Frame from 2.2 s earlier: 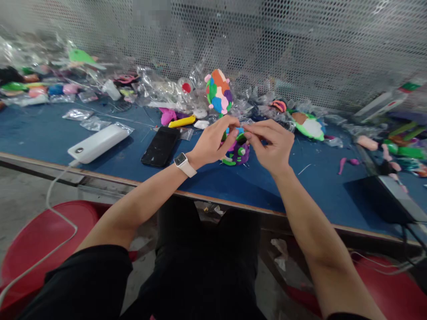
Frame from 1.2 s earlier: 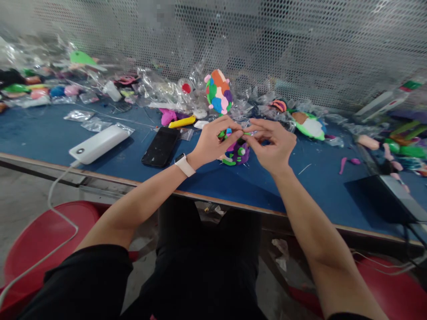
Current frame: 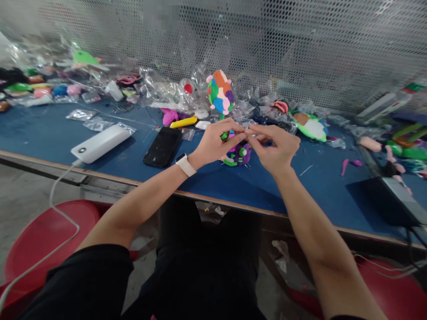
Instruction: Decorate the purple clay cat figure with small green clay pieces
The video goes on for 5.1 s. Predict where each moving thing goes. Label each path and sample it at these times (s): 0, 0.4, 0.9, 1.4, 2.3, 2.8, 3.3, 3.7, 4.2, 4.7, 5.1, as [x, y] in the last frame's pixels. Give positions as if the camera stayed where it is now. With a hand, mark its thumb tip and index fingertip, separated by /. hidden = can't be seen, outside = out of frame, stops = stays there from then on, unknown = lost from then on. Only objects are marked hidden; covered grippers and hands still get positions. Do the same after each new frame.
green clay lump: [224, 136] [222, 136] [213, 130] [214, 131] [218, 131] stops
left hand: [248, 135]/[246, 136] [243, 127]/[234, 142] [228, 114]/[225, 134] [230, 116]/[224, 135] [232, 118]/[225, 137] stops
right hand: [249, 135]/[249, 128] [246, 135]/[247, 130] [247, 164]/[246, 167] [243, 165]/[241, 169] [242, 164]/[241, 169] [243, 164]/[241, 169] [242, 165]/[242, 166] [242, 164]/[240, 166] [243, 165]/[243, 166] [244, 163]/[247, 166] [241, 163]/[247, 167]

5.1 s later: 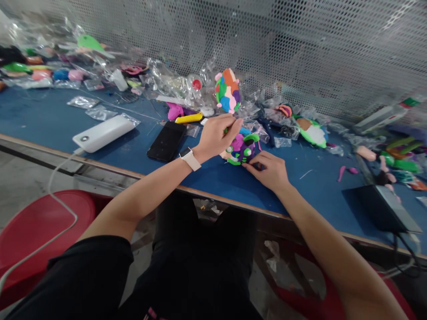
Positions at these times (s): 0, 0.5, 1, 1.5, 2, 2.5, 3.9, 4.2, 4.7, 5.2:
green clay lump: [226, 132] [233, 131] [241, 130] [248, 130] [245, 131] [241, 130] stops
left hand: [243, 119]/[231, 138] [235, 118]/[242, 120] [246, 137]/[255, 126] [247, 135]/[249, 128] [249, 133]/[246, 135] [241, 130]/[244, 132] [247, 138]/[256, 123] [242, 131]/[251, 123] [241, 126]/[248, 128] [245, 134]/[249, 128]
right hand: [244, 163]/[250, 167] [254, 146]/[253, 143] [232, 147]/[236, 149] [252, 136]/[250, 126] [248, 136]/[248, 133] [257, 132]/[253, 126] [249, 136]/[243, 134] [256, 130]/[253, 129] [249, 135]/[250, 133] [253, 134]/[252, 126]

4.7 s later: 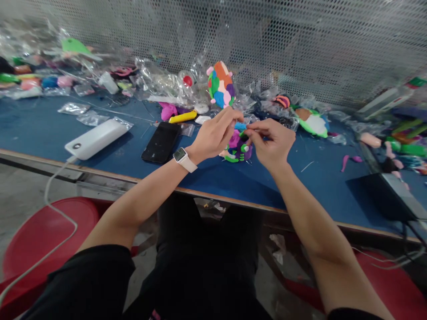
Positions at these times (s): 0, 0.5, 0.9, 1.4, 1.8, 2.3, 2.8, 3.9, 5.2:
left hand: [235, 122]/[242, 123] [240, 130]/[243, 124] [242, 131]/[241, 127] [243, 133]/[240, 129] stops

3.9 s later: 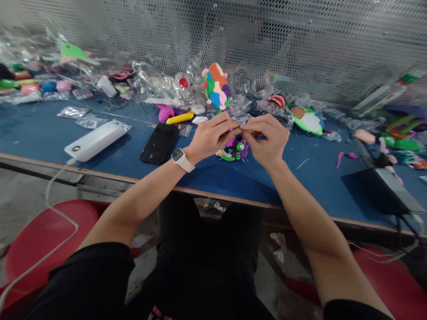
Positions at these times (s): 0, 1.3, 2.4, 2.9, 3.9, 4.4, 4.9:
left hand: [239, 131]/[239, 128] [239, 132]/[238, 130] [216, 152]/[215, 151] [217, 151]/[208, 154] [219, 149]/[216, 150] stops
right hand: [241, 129]/[239, 129] [242, 128]/[239, 128] [242, 128]/[240, 127] [242, 129]/[238, 129] [223, 151]/[220, 144] [218, 151]/[215, 150] [220, 150]/[217, 147]

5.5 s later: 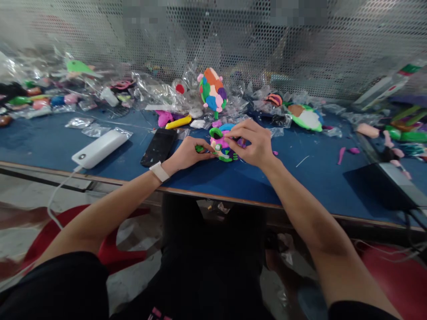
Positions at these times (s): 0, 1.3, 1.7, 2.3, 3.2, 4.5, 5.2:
green clay lump: [199, 148] [204, 148] [203, 147] [204, 147] [203, 146] [202, 146] [208, 161]
left hand: [217, 156]/[214, 154] [217, 155]/[216, 153] [218, 155]/[213, 153] [216, 154]/[213, 152] [218, 151]/[215, 151] [216, 151]/[214, 151] [211, 165]/[218, 140]
right hand: [226, 139]/[224, 139] [221, 150]/[217, 150] [220, 150]/[215, 150] [219, 151]/[214, 149] [218, 152]/[214, 149] [219, 151]/[214, 151] [211, 162]/[203, 158]

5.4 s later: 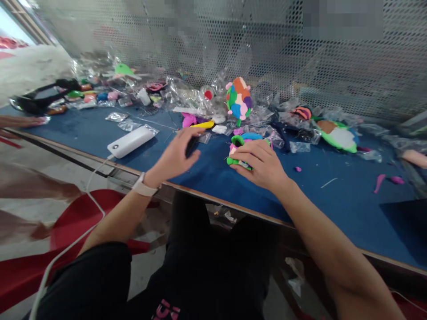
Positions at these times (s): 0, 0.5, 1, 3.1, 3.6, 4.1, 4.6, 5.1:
green clay lump: [232, 162] [231, 165] [231, 164] [231, 165] [233, 163] [240, 153] [244, 149] [248, 146]
left hand: [199, 153]/[204, 132] [180, 153]/[177, 132] [180, 153]/[178, 136] unknown
right hand: [232, 164]/[228, 159] [231, 167]/[227, 163] [231, 167]/[229, 163] [231, 167]/[228, 165] [232, 165]/[231, 162] [239, 154]/[239, 151] [250, 145]/[255, 145] [253, 146]/[247, 142]

